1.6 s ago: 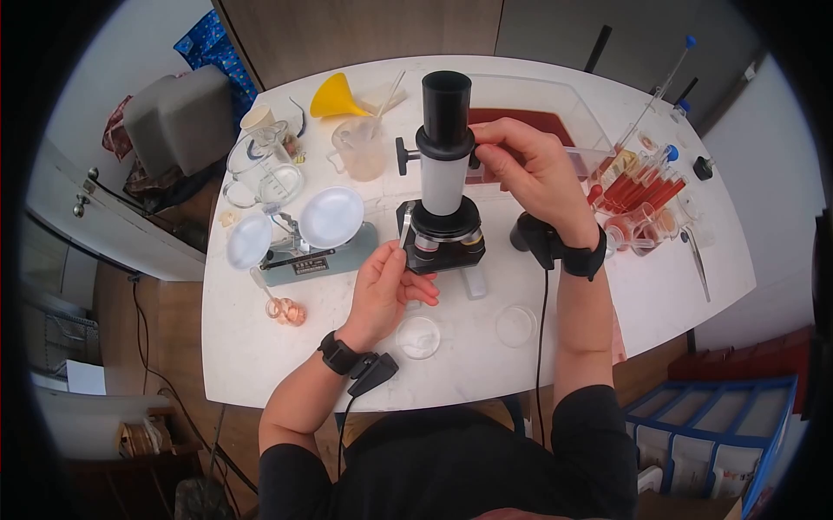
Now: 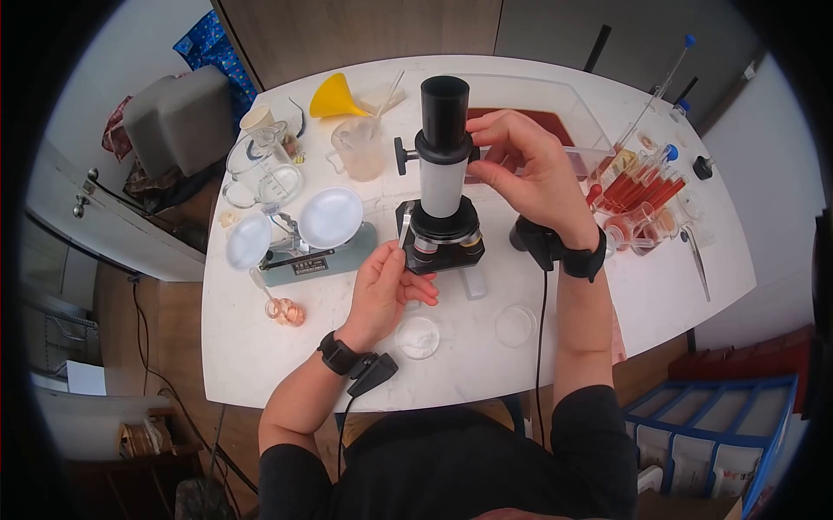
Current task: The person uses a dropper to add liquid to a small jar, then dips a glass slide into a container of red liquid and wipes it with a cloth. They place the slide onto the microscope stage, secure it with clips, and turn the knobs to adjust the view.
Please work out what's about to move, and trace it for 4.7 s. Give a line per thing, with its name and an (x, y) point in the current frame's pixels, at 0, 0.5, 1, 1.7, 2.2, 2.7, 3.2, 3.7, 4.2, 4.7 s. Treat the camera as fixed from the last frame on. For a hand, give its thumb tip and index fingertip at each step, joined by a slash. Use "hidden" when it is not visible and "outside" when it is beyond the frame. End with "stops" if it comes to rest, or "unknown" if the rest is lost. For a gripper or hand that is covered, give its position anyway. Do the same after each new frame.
right hand: (474, 168)/(478, 144) (473, 160)/(470, 134) (473, 154)/(469, 137) (470, 140)/(470, 137) (470, 135)/(470, 141) (468, 142)/(466, 139) (466, 164)/(465, 136) (467, 151)/(466, 149) (471, 130)/(467, 165) (459, 138)/(459, 158)

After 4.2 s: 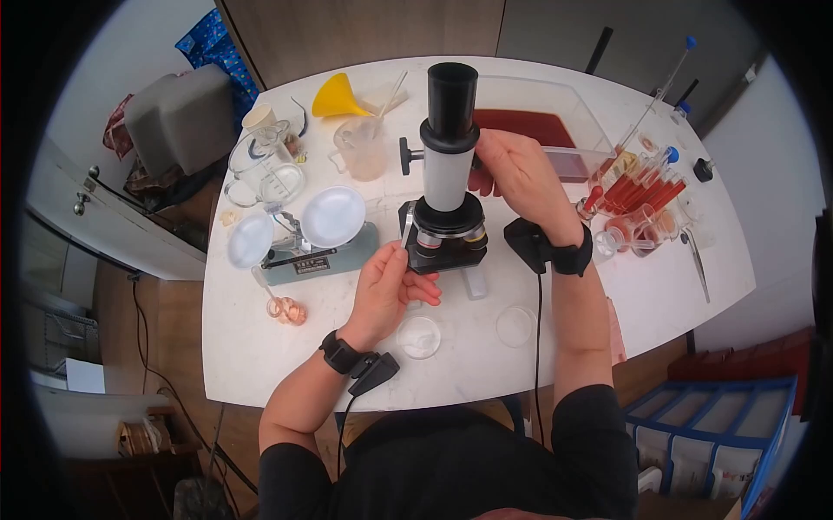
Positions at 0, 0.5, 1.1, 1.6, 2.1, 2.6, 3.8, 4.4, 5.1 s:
right hand: (475, 131)/(470, 165) (463, 139)/(462, 159) (472, 163)/(472, 132) (470, 174)/(470, 135) (471, 164)/(472, 135) (474, 143)/(471, 143) stops

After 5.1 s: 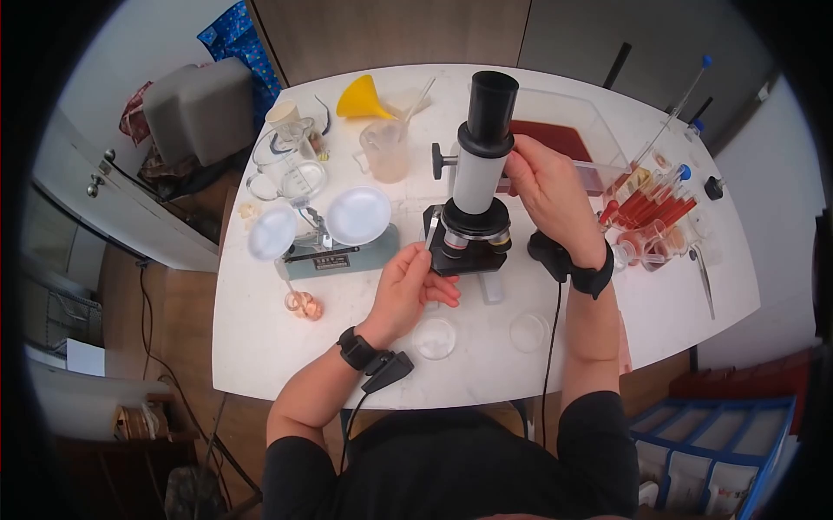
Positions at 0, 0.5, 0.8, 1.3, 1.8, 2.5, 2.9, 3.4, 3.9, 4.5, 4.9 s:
right hand: (500, 156)/(498, 150) (504, 172)/(500, 143) (504, 158)/(497, 150) (500, 170)/(498, 147) (506, 154)/(499, 153) (501, 181)/(498, 142) stops

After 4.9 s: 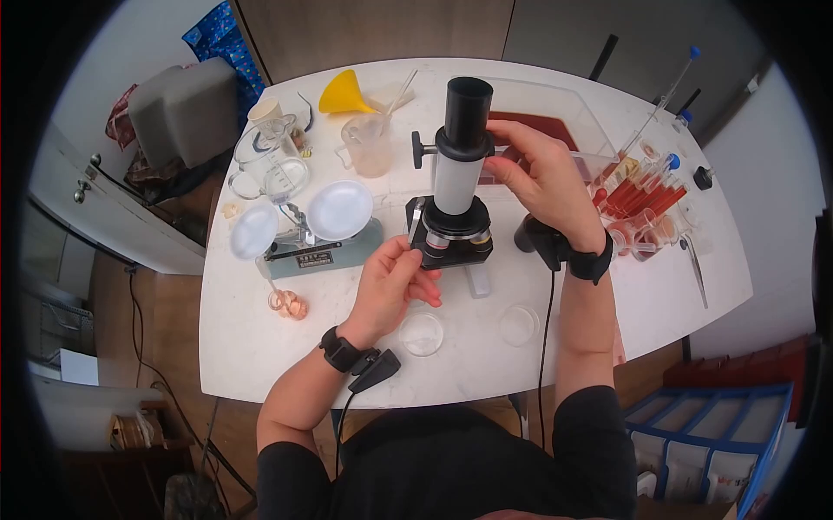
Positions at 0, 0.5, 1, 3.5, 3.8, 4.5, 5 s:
left hand: (413, 250)/(425, 251) (414, 252)/(427, 250) (413, 252)/(426, 251) (411, 251)/(421, 240) stops

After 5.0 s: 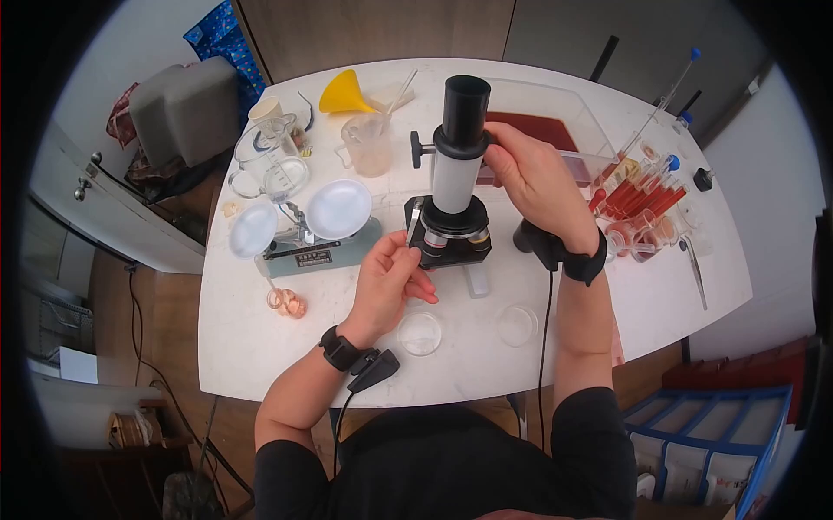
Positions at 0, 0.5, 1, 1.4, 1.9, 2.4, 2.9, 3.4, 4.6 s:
left hand: (410, 247)/(420, 238) (404, 247)/(413, 230) (411, 250)/(418, 234) (409, 251)/(415, 230) (406, 248)/(405, 220) (413, 255)/(412, 232) (423, 264)/(415, 237) stops

